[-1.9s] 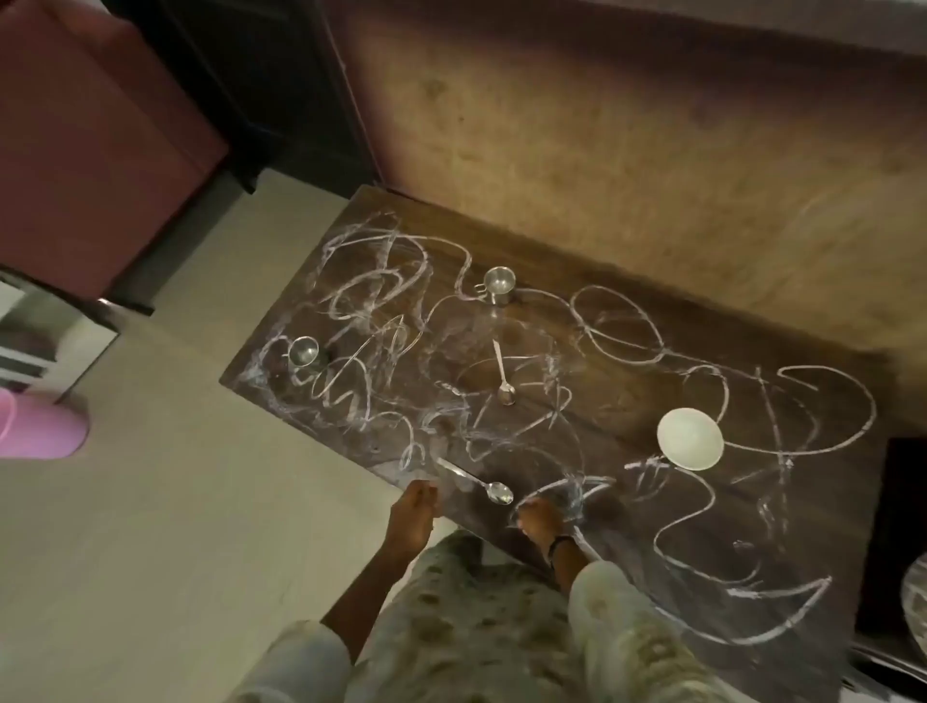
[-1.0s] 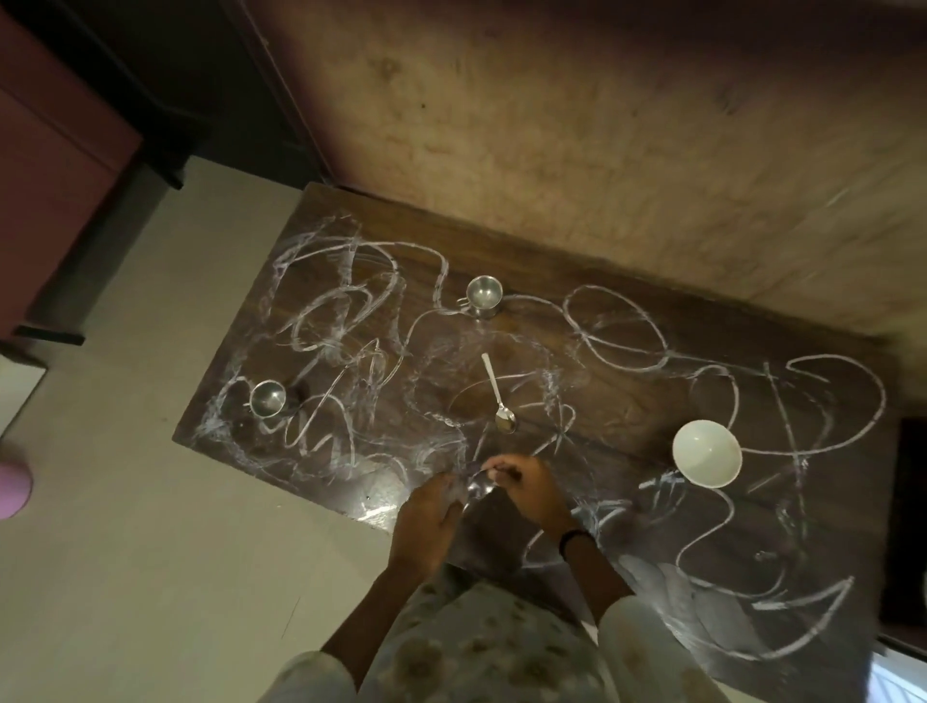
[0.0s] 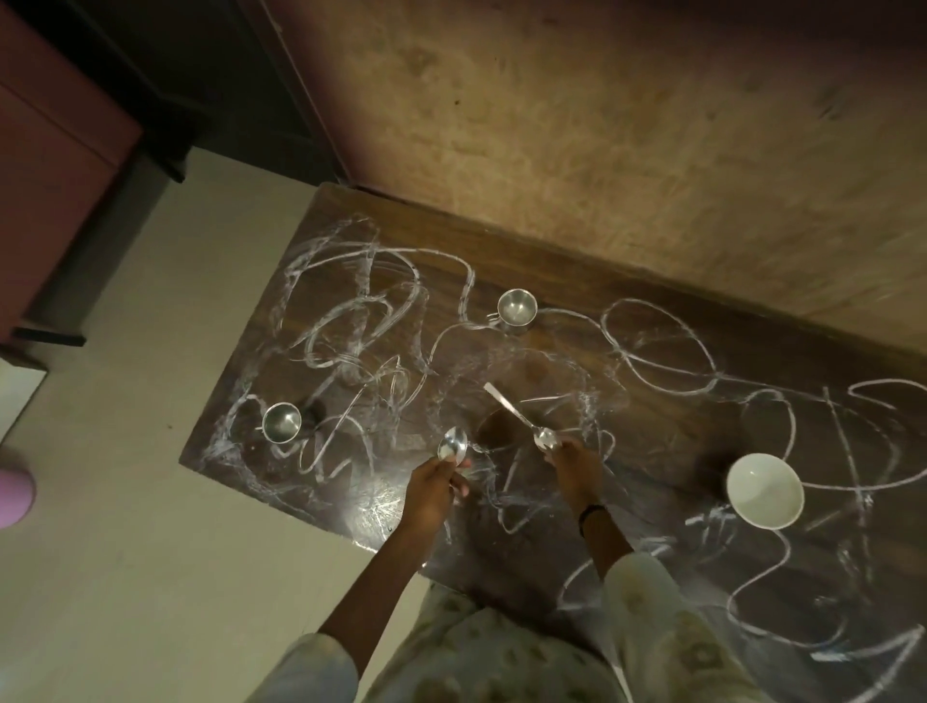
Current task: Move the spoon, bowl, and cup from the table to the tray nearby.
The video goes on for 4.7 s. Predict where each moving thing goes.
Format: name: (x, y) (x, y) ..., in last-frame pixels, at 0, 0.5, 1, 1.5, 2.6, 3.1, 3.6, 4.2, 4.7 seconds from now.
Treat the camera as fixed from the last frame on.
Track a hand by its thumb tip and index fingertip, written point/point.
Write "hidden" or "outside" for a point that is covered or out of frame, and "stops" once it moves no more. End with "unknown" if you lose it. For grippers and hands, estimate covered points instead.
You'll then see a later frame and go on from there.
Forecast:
steel spoon: (450, 467) (492, 549) outside outside outside outside outside outside outside
steel spoon: (523, 417) (568, 532) outside outside outside outside outside outside outside
left hand: (451, 458)/(468, 470) (499, 488)/(526, 495) outside outside outside outside outside outside (881, 655)/(906, 662)
right hand: (557, 446)/(552, 447) (601, 466)/(595, 453) (719, 680)/(713, 653) outside outside outside outside outside (888, 604)/(870, 601)

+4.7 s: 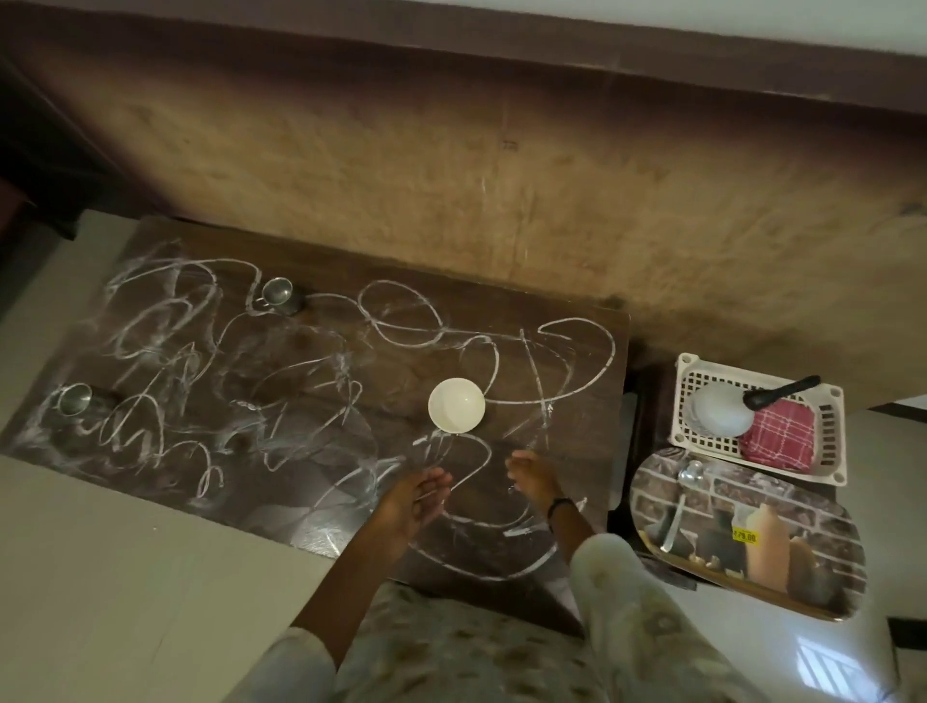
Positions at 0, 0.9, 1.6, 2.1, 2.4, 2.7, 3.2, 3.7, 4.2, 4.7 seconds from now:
white bowl: (456, 406) (459, 424) (737, 527) (748, 527) stops
left hand: (429, 472)/(445, 475) (397, 424)/(406, 426) (644, 504)/(654, 508) (603, 503)/(622, 510) (580, 504)/(597, 509) (527, 481)/(545, 482) (314, 438)/(334, 434) (148, 411)/(160, 401) (109, 412)/(119, 400) (61, 401)/(51, 387)
right hand: (512, 466)/(508, 469) (470, 450)/(472, 441) (737, 562)/(730, 553) (752, 548)/(730, 549) (718, 554)/(703, 555) (628, 513)/(618, 506) (424, 411)/(412, 409) (274, 327)/(269, 314) (262, 305)/(268, 305) (247, 314)/(274, 330)

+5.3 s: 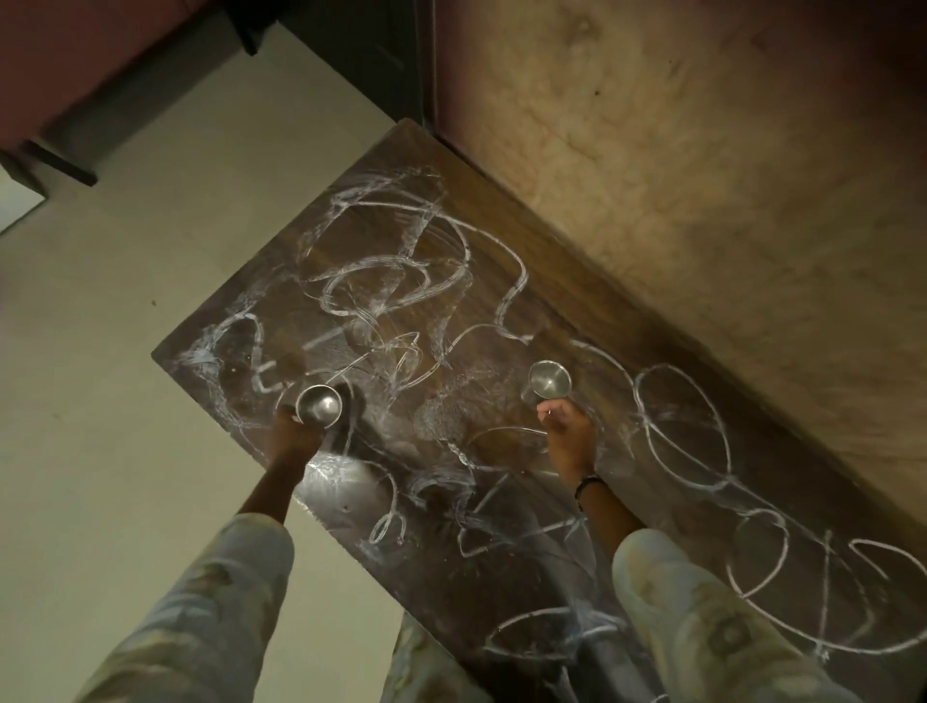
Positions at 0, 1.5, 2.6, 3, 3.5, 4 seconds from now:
steel cup: (549, 383) outside outside outside outside outside
steel cup: (319, 406) outside outside outside outside outside
left hand: (325, 432)/(301, 416) outside outside outside outside outside
right hand: (542, 413)/(537, 413) outside outside outside outside outside

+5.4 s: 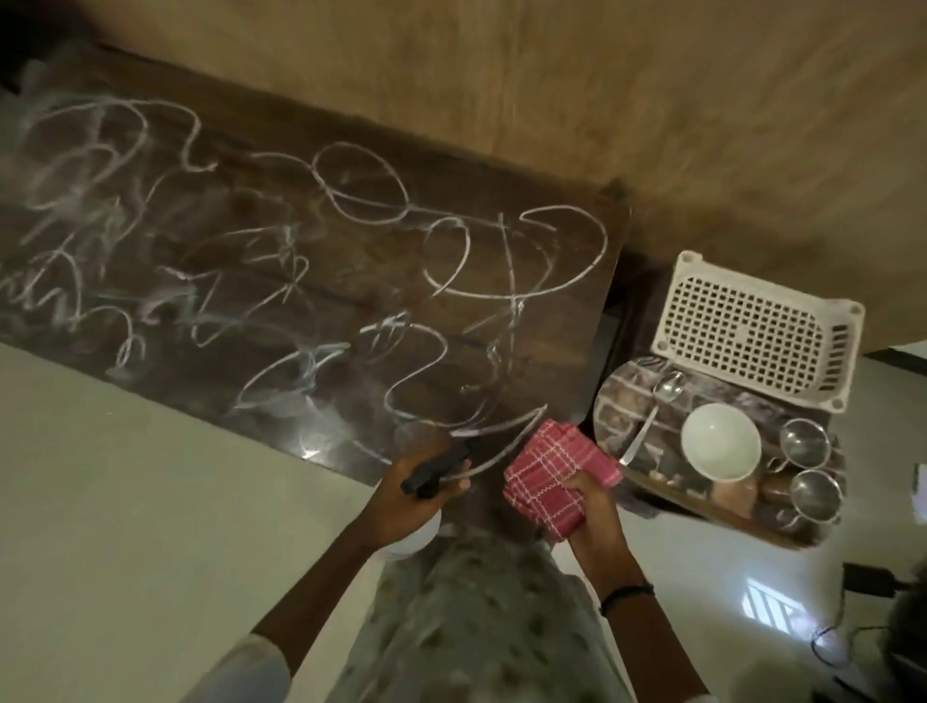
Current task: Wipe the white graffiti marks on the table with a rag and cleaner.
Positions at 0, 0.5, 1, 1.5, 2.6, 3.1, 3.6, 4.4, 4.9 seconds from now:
white spray bottle with black nozzle: (417, 510) (434, 588) (447, 602) (435, 597) (396, 567) (393, 545) (402, 521) (437, 497) (441, 478)
red checked rag: (559, 477) (586, 538) (583, 539) (579, 530) (497, 507) (489, 500) (485, 486) (526, 492) (514, 400)
left hand: (461, 483)/(463, 456) (501, 570)/(490, 532) (500, 558)/(485, 551) (490, 547)/(474, 544) (440, 519)/(430, 503) (444, 503)/(433, 495) (453, 480)/(444, 475) (502, 457)/(492, 448) (492, 434)/(484, 429)
right hand: (571, 470)/(564, 451) (591, 533)/(593, 513) (583, 540)/(592, 512) (579, 528)/(592, 508) (474, 545)/(485, 494) (462, 536)/(476, 490) (459, 521)/(473, 478) (491, 522)/(509, 481) (477, 424)/(495, 388)

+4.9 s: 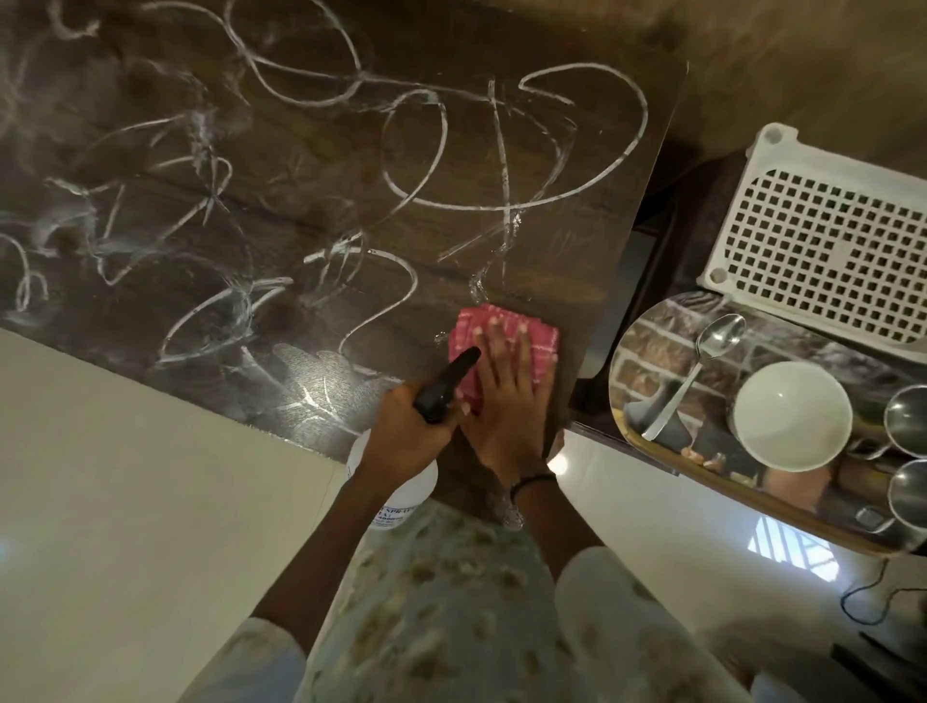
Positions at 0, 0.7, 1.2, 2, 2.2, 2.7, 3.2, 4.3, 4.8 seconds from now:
white spray bottle with black nozzle: (403, 457) (394, 426) (412, 419) (462, 379) (443, 362) (404, 303) (418, 276) (462, 217) (452, 211)
red checked rag: (504, 354) (493, 369) (506, 316) (543, 358) (557, 322) (526, 279) (536, 232) (586, 215) (607, 101)
left hand: (467, 404)/(456, 397) (452, 376)/(447, 372) (471, 365)/(464, 358) (533, 312)/(514, 305) (512, 302)/(495, 297) (475, 247)/(459, 243) (493, 223)/(477, 219) (560, 177)/(549, 163) (539, 167)/(526, 164)
right hand: (453, 386)/(480, 337) (451, 410)/(467, 353) (460, 355)/(480, 303) (491, 396)/(514, 343) (501, 353)/(541, 302) (479, 318)/(508, 262) (484, 269)/(518, 212) (526, 242)/(567, 199) (545, 132)/(590, 85)

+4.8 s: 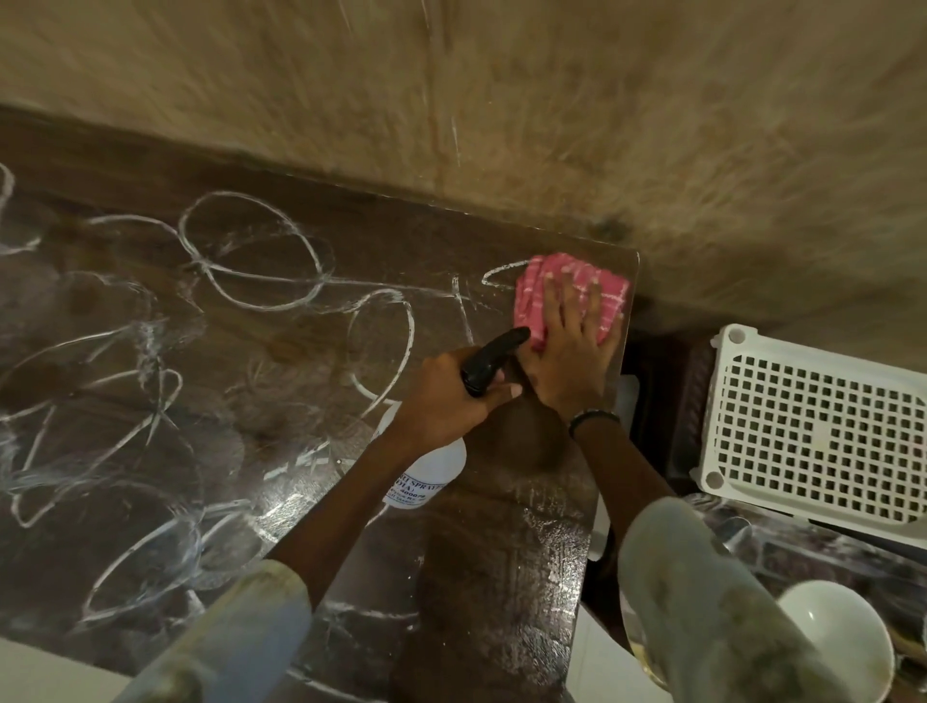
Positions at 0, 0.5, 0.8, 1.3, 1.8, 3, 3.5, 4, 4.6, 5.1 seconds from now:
white spray bottle with black nozzle: (429, 438) (417, 441) (412, 439) (369, 409) (338, 395) (282, 395) (285, 401) (287, 483) (265, 505) (235, 510)
red checked rag: (571, 302) (603, 266) (557, 309) (515, 285) (530, 289) (441, 269) (370, 265) (509, 338) (458, 328) (469, 352)
left hand: (516, 388)/(502, 379) (481, 382)/(483, 375) (471, 385)/(479, 372) (432, 339)/(427, 345) (403, 315)/(393, 321) (339, 302)/(334, 313) (345, 313)/(336, 313) (368, 420)/(365, 420) (339, 426)/(323, 445) (310, 431)/(303, 437)
right hand: (514, 334)/(551, 282) (538, 292)/(583, 242) (522, 353)/(540, 292) (475, 328)/(496, 271) (481, 328)/(511, 274) (413, 312)/(423, 255) (352, 313)/(357, 264) (472, 379)/(492, 325) (415, 371)/(438, 315) (425, 392)/(450, 338)

